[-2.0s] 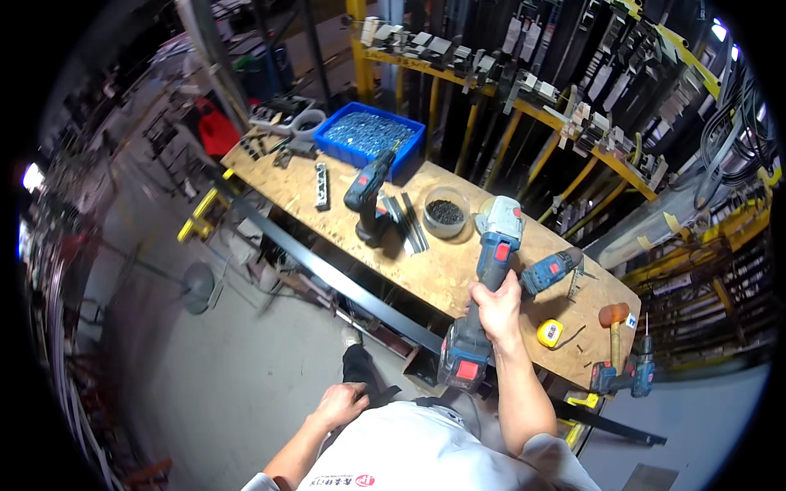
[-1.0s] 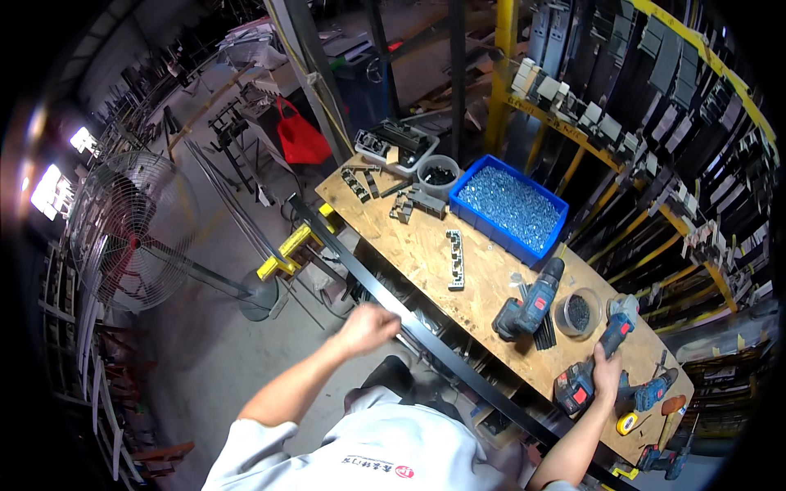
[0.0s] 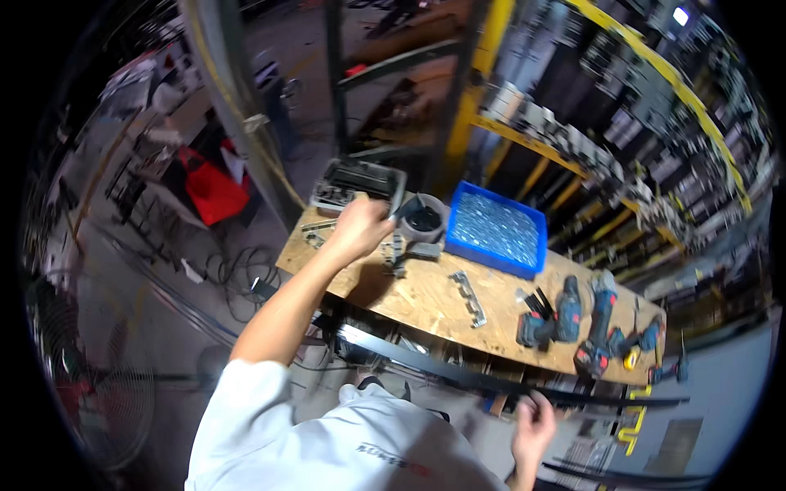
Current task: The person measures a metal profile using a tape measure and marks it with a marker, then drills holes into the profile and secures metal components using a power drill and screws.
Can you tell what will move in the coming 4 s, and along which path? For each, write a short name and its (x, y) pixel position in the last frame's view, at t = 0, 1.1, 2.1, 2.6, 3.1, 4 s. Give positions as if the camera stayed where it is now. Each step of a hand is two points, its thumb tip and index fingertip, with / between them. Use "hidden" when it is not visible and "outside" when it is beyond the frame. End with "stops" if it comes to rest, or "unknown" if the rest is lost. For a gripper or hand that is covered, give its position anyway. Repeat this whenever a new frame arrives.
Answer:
black marker pen: (404, 209) (443, 363) (373, 198) hidden hidden hidden
black marker pen: (371, 238) (371, 238) (371, 238) (389, 298) (412, 366) (299, 345)
black marker cap: hidden hidden hidden hidden (389, 373) (274, 380)
left hand: (387, 224)/(376, 224) (416, 366)/(420, 359) (367, 203)/(358, 210) (377, 247)/(374, 250) (377, 378)/(368, 371) (278, 386)/(271, 382)
right hand: (522, 406)/(531, 395) (442, 380)/(440, 368) (422, 338)/(419, 331) (456, 371)/(451, 367) (404, 379)/(395, 373) (291, 336)/(291, 322)

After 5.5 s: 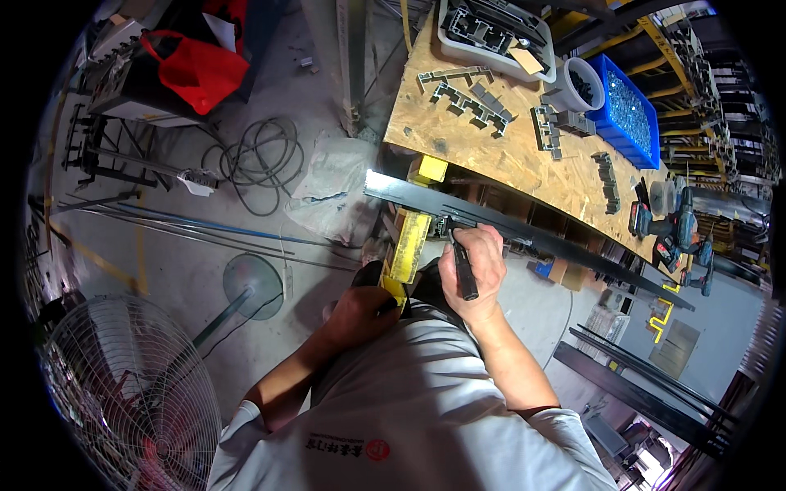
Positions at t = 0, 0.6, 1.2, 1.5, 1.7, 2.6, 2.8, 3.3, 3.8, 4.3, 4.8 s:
black marker pen: (462, 263) (460, 263) (462, 263) (469, 264) (465, 262) (457, 260) (467, 260) (465, 261) (530, 284) stops
right hand: (453, 247)/(459, 236) (448, 249)/(455, 236) (448, 248)/(456, 236) (453, 250)/(462, 238) (451, 249)/(459, 238) (444, 247)/(452, 235) (455, 247)/(463, 236) (453, 250)/(462, 238) (522, 269)/(530, 263) stops

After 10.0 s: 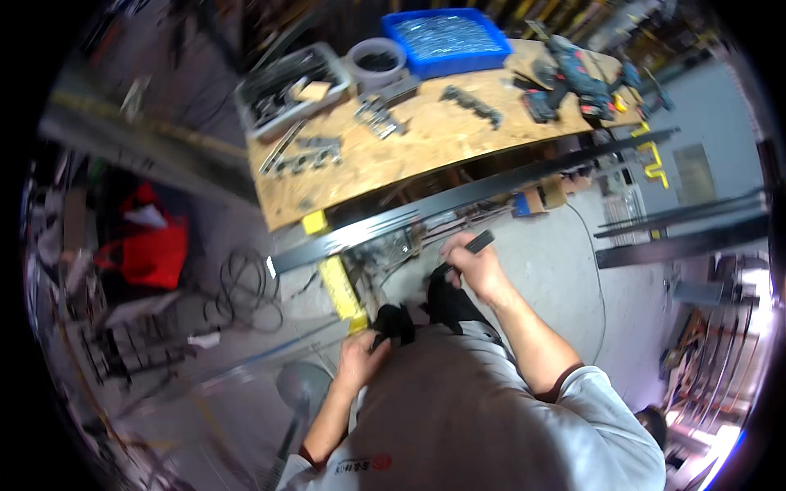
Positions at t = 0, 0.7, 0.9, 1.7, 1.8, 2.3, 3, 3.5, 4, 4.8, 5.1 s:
black marker pen: (467, 250) (587, 264) (624, 263) (695, 202) (696, 189) (677, 141) stops
black marker cap: (377, 342) (551, 280) (585, 261) (646, 132) (636, 127) hidden hidden hidden hidden hidden hidden
left hand: (388, 344)/(379, 343) (559, 288)/(546, 285) (591, 269)/(581, 266) (649, 135)/(645, 134) (637, 129)/(635, 130) (622, 126)/(620, 129) (617, 123)/(615, 129) (619, 124)/(618, 130) (609, 126)/(605, 131) (602, 129)/(594, 131) (601, 130)/(592, 132)
right hand: (448, 254)/(443, 255) (581, 262)/(577, 255) (620, 253)/(616, 249) (690, 193)/(690, 192) (691, 180)/(691, 180) (673, 136)/(673, 136) stops

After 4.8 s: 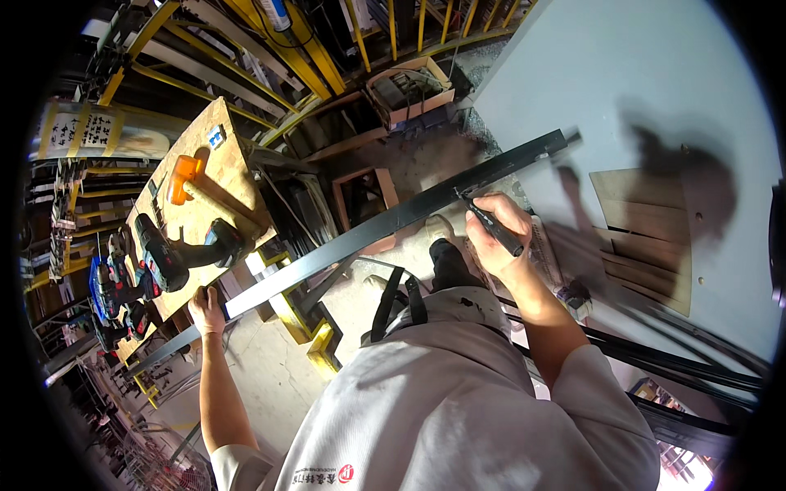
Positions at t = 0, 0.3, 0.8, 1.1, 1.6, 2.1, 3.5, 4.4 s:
black marker pen: (494, 226) (495, 226) (498, 224) (496, 223) (506, 221) (506, 221) (501, 218) (522, 218)
right hand: (473, 215)/(481, 206) (473, 216)/(481, 208) (475, 216)/(484, 205) (475, 213)/(483, 204) (484, 209)/(492, 202) (483, 212)/(491, 205) (480, 204)/(488, 199) (503, 204)/(511, 199)

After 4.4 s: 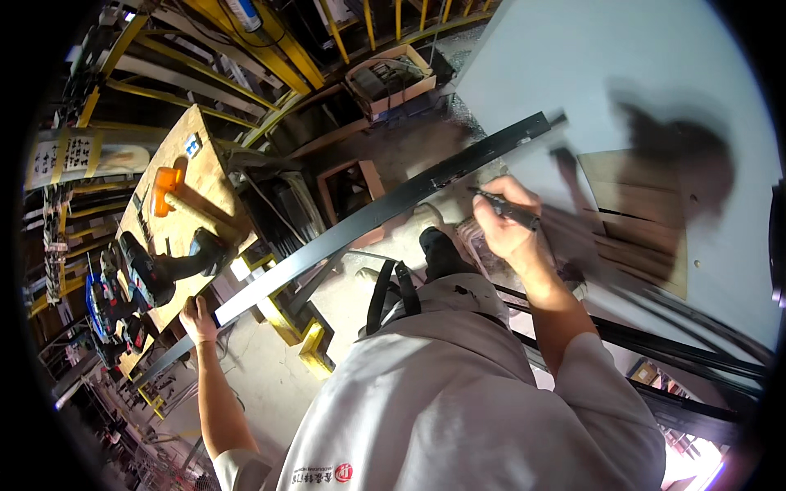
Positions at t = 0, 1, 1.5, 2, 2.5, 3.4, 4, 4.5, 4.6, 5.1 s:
black marker pen: (506, 207) (556, 170) (556, 173) (562, 169) stops
right hand: (485, 194)/(493, 188) (532, 156)/(535, 151) (535, 157)/(539, 152) (537, 154)/(541, 151) (539, 153)/(543, 151) (536, 158)/(540, 154) stops

